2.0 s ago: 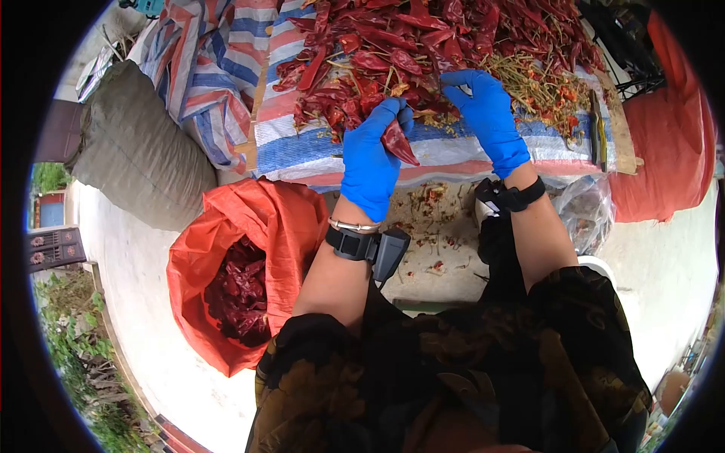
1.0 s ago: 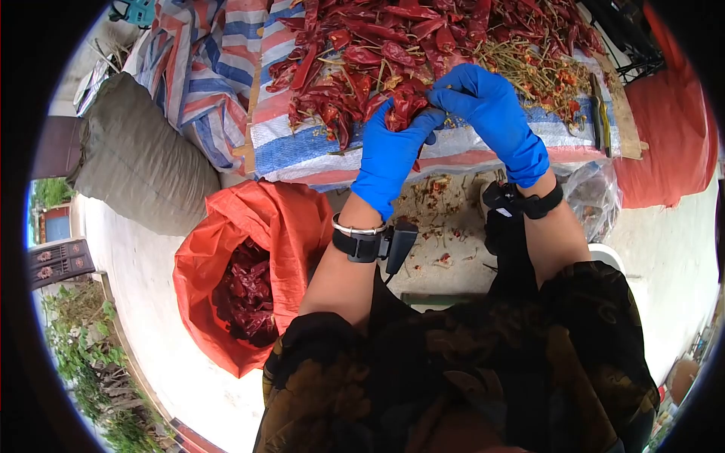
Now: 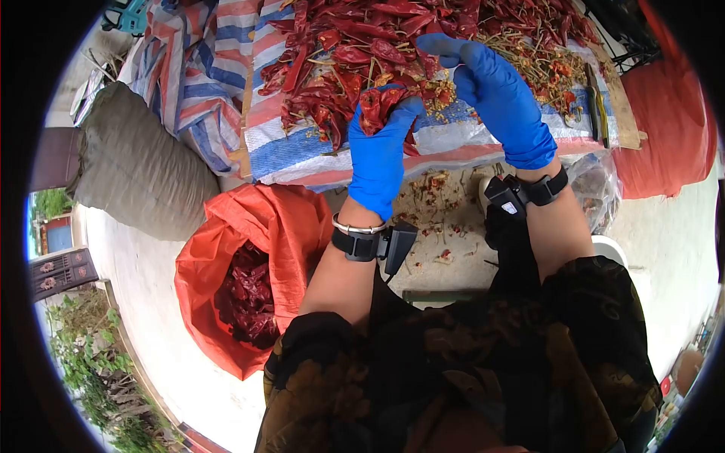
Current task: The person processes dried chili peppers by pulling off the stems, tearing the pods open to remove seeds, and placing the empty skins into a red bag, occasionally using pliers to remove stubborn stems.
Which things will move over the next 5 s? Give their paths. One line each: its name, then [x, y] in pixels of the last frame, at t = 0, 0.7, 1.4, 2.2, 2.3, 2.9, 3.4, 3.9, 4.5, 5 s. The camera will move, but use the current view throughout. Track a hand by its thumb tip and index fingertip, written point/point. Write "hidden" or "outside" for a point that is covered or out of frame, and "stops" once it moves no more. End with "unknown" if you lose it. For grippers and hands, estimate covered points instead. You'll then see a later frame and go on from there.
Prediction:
handful of dried red chili peppers: [382, 110] [390, 116] [405, 126] [363, 115] [368, 116] [390, 113] [390, 112] [389, 110] [394, 114] [393, 129]
left hand: [411, 103]/[407, 94] [397, 100]/[410, 101] [395, 101]/[427, 115] [376, 101]/[380, 86] [382, 110]/[388, 95] [420, 114]/[426, 108] [416, 115]/[417, 97] [413, 106]/[421, 103] [408, 104]/[425, 93] [374, 99]/[395, 97]
right hand: [473, 56]/[440, 50] [441, 65]/[422, 63] [431, 82]/[415, 87] [418, 82]/[419, 76] [406, 97]/[406, 89] [420, 90]/[420, 87] [432, 83]/[409, 88] [433, 82]/[417, 79] [440, 88]/[420, 88] [484, 61]/[460, 54]

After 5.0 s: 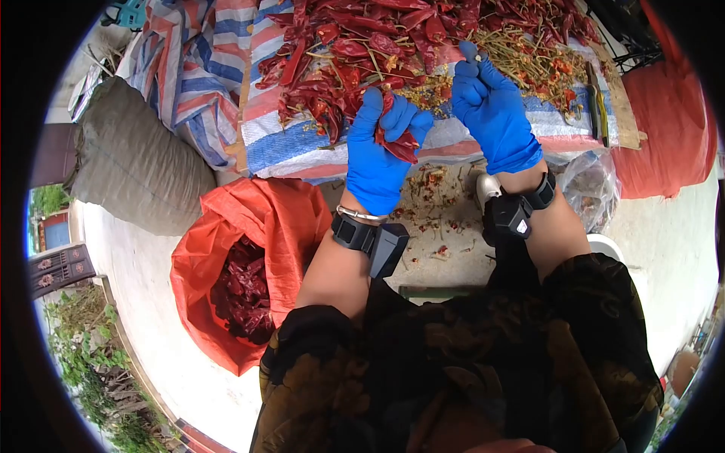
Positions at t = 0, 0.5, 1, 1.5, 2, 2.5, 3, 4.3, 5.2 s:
yellow and black handled pliers: [595, 96] [595, 96] [595, 96] [596, 94] [595, 94] [545, 55] [493, 113] [444, 132] [578, 75]
handful of dried red chili peppers: [391, 122] [395, 122] [390, 116] [389, 115] [381, 111] [372, 115] [340, 112] [334, 103] [340, 123]
left hand: [372, 92]/[394, 90] [378, 90]/[403, 95] [394, 86]/[397, 106] [370, 87]/[392, 100] [352, 81]/[386, 93] [351, 83]/[382, 101] [335, 83]/[353, 96] [366, 90]/[361, 100] [330, 95]/[351, 111]
right hand: [485, 56]/[460, 49] [462, 66]/[440, 60] [536, 45]/[538, 38] [601, 109]/[603, 101] [597, 103]/[601, 109] [550, 74]/[537, 70] [536, 179]/[450, 121] [458, 156]/[459, 126] [571, 92]/[577, 92]

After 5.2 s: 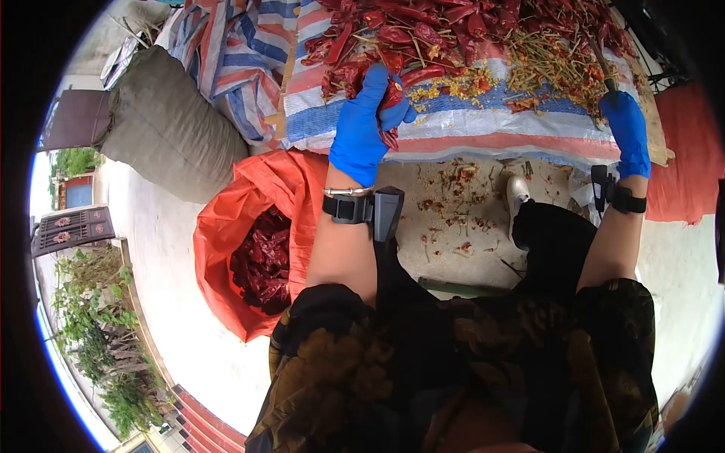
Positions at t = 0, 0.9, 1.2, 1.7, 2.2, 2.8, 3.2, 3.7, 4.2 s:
yellow and black handled pliers: [609, 83] [619, 100] stops
handful of dried red chili peppers: [383, 96] [362, 93] [349, 94] [386, 89] [427, 88] [441, 103] [440, 90] [362, 87] [313, 100]
long dried red chili pepper: [421, 75] [411, 63] [408, 60] [390, 61] [440, 89] [463, 99] [460, 86] hidden hidden
left hand: [376, 69]/[394, 88] [358, 73]/[362, 81] [345, 77]/[350, 82] [418, 95]/[421, 85] [461, 103]/[441, 80] [463, 115]/[451, 93] [469, 104]/[460, 85] [357, 72]/[366, 59] [305, 85]/[309, 78]
right hand: [603, 99]/[609, 100] [435, 90]/[408, 71] [440, 68]/[425, 50] [437, 82]/[407, 62] [450, 68]/[451, 70] [465, 83]/[449, 81] [480, 60]/[477, 53] [492, 49]/[496, 23] [379, 121]/[357, 95]

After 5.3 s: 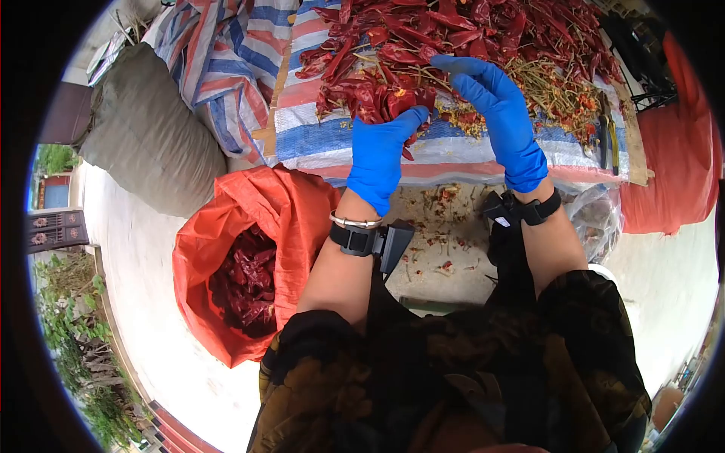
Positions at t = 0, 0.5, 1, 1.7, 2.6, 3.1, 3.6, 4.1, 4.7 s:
handful of dried red chili peppers: [391, 106] [424, 120] [422, 119] [424, 121] [289, 126] [324, 111] [372, 105] [345, 108] [233, 188]
left hand: [422, 114]/[418, 116] [452, 136]/[433, 110] [459, 127]/[453, 121] [453, 133]/[443, 113] [296, 105]/[298, 98] [346, 95]/[353, 87] [408, 104]/[402, 97] [360, 92]/[370, 90] [252, 171]/[253, 166]
right hand: [454, 78]/[446, 69] [460, 102]/[444, 105] [450, 106]/[452, 101] [483, 86]/[470, 81] [378, 142]/[366, 122] [430, 83]/[418, 78] [425, 114]/[428, 110] [484, 102]/[488, 99] [520, 78]/[527, 54]

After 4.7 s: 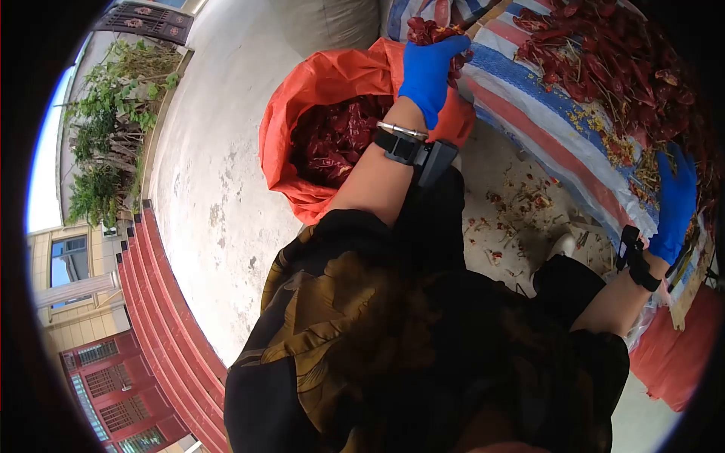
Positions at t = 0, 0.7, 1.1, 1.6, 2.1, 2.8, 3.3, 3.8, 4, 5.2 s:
dried red chili pepper: hidden hidden hidden hidden hidden [653, 159] [659, 150] [664, 140] [641, 122] [612, 125]
left hand: [465, 42]/[465, 41] [462, 52]/[447, 40] [603, 135]/[603, 131] [594, 99]/[595, 90] [596, 111]/[600, 107] [590, 93]/[594, 91] [593, 97]/[596, 93] [593, 98]/[596, 91] [611, 110]/[612, 94] [614, 128]/[615, 128]
right hand: [664, 157]/[677, 147] [637, 142]/[646, 126] [621, 120]/[634, 95] [625, 118]/[621, 103] [610, 122]/[611, 101] [680, 199]/[680, 180] [640, 146]/[657, 132] [677, 158]/[682, 140] [655, 137]/[656, 118] [637, 124]/[632, 120]

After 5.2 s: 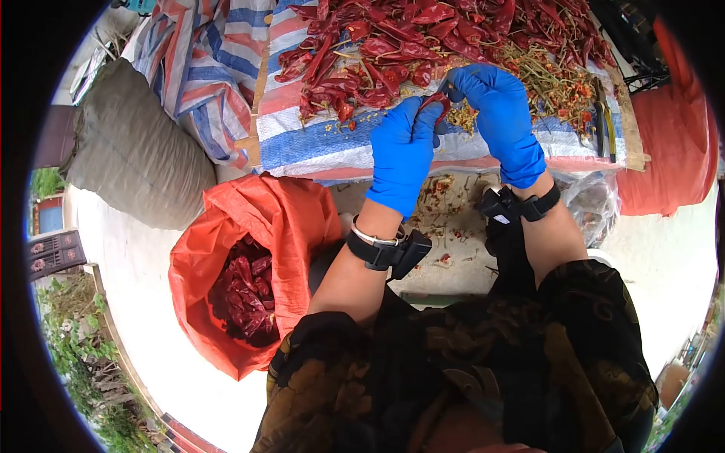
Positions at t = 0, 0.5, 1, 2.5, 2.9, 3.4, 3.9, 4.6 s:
dried red chili pepper: [433, 106] [411, 103] [407, 116] hidden [380, 114] [358, 113] [364, 112] [377, 111]
slim dried red chili pepper: hidden hidden hidden [430, 122] [410, 138] [399, 135] hidden hidden
left hand: [436, 111]/[438, 106] [425, 109]/[421, 94] [406, 101]/[406, 93] [445, 122]/[437, 104] [416, 105]/[398, 101] [382, 97]/[375, 93] [394, 99]/[386, 95] [401, 97]/[392, 89]
right hand: [458, 79]/[450, 79] [518, 58]/[529, 30] [486, 69]/[488, 61] [451, 81]/[434, 88] [555, 57]/[568, 39] [430, 92]/[422, 73] [433, 89]/[415, 81] [428, 87]/[419, 66]

